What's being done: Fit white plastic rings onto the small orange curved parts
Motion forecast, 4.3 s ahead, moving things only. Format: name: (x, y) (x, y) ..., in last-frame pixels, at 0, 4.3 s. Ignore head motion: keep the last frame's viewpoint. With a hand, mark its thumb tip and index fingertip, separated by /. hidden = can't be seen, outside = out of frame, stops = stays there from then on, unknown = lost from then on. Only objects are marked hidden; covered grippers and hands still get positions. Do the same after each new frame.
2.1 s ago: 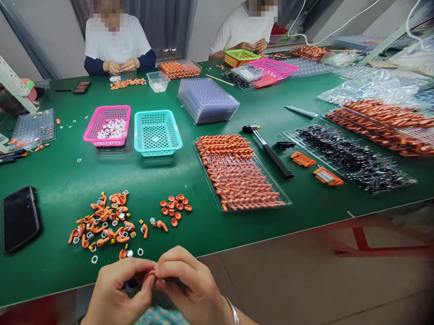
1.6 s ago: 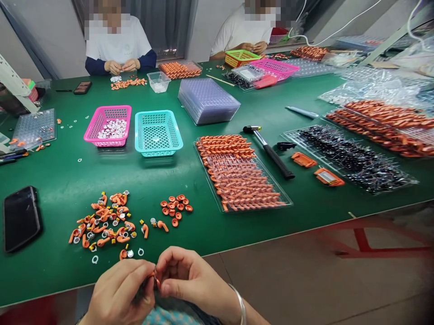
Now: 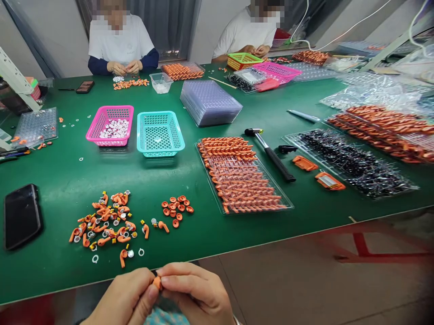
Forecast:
right hand: (165, 293)/(160, 284) (250, 150)/(241, 151)

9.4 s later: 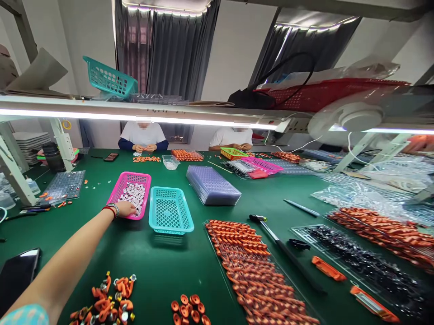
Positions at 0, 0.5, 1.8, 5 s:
orange curved earbud part: hidden outside outside (86, 298)
handful of white plastic rings: hidden (132, 197) (162, 310) hidden

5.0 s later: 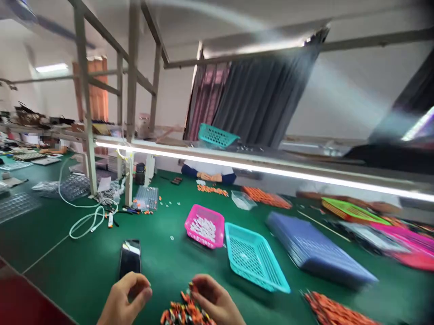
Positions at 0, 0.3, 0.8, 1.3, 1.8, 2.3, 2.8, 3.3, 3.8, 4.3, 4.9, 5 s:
orange curved earbud part: (193, 288) (196, 303) (197, 298) (204, 302) (217, 301) (221, 303) (223, 302) (222, 305) outside outside outside outside
left hand: (157, 291)/(157, 298) (191, 300)/(193, 314) (190, 305)/(192, 309) (194, 304)/(200, 307) (198, 299)/(202, 308) (200, 298)/(206, 306) (201, 299)/(206, 308) (203, 305)/(208, 317) outside (244, 302)/(240, 297) (252, 319)/(246, 318) (253, 323)/(243, 319)
right hand: (192, 298)/(191, 288) (195, 306)/(193, 298) (200, 305)/(194, 302) (200, 299)/(203, 308) (206, 290)/(210, 306) (206, 292)/(213, 306) (208, 291)/(215, 307) (211, 300)/(213, 312) outside outside (258, 316)/outside (254, 313)/outside

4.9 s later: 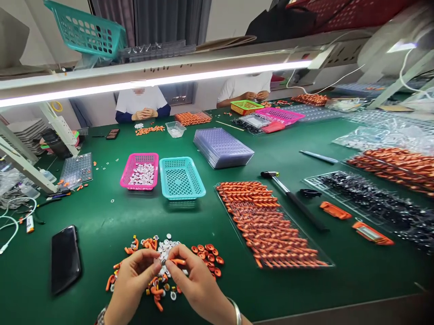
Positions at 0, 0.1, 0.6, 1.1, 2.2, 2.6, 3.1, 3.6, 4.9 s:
orange curved earbud part: (178, 262) (173, 261) (164, 265) (163, 267) (190, 261) (233, 254) (250, 267) (223, 280) (184, 278)
single white plastic ring: (161, 259) (159, 263) (151, 265) (152, 263) (202, 256) (220, 253) (233, 264) (206, 277) (170, 279)
round orange cap: hidden hidden hidden hidden hidden hidden hidden (192, 275) (167, 281)
left hand: (163, 263)/(163, 258) (162, 268)/(160, 263) (155, 275)/(152, 273) (153, 275)/(151, 272) (160, 270)/(163, 264) (182, 271)/(186, 277) (214, 271)/(218, 277) (194, 277)/(198, 273) (172, 286)/(172, 285)
right hand: (164, 261)/(169, 270) (161, 261)/(165, 270) (150, 268)/(160, 273) (150, 270)/(159, 274) (180, 261)/(181, 268) (222, 250)/(223, 257) (237, 263)/(236, 268) (206, 275)/(213, 283) (169, 282)/(175, 281)

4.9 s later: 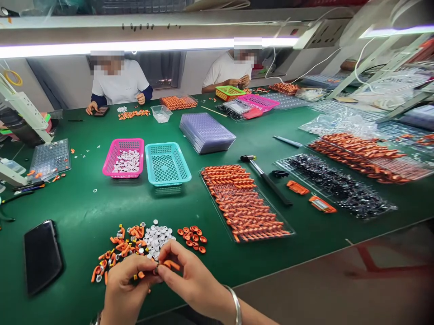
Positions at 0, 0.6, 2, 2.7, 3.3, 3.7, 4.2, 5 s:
orange curved earbud part: (170, 265) (168, 274) (158, 281) (157, 284) (152, 275) (157, 271) (153, 279) (156, 299)
round orange cap: (153, 270) (150, 279) hidden (147, 266) (151, 264) (151, 269) (149, 266) hidden
left hand: (158, 274)/(158, 273) (158, 284)/(153, 281) (163, 287)/(162, 270) (148, 270)/(149, 253) (149, 277)/(151, 276) (152, 278)/(152, 279) (152, 276)/(148, 273) (157, 283)/(153, 282)
right hand: (156, 271)/(161, 269) (149, 279)/(157, 281) (162, 281)/(153, 280) (160, 283)/(153, 270) (152, 286)/(154, 268) (151, 279)/(152, 270) (150, 283)/(151, 275) (154, 282)/(149, 283)

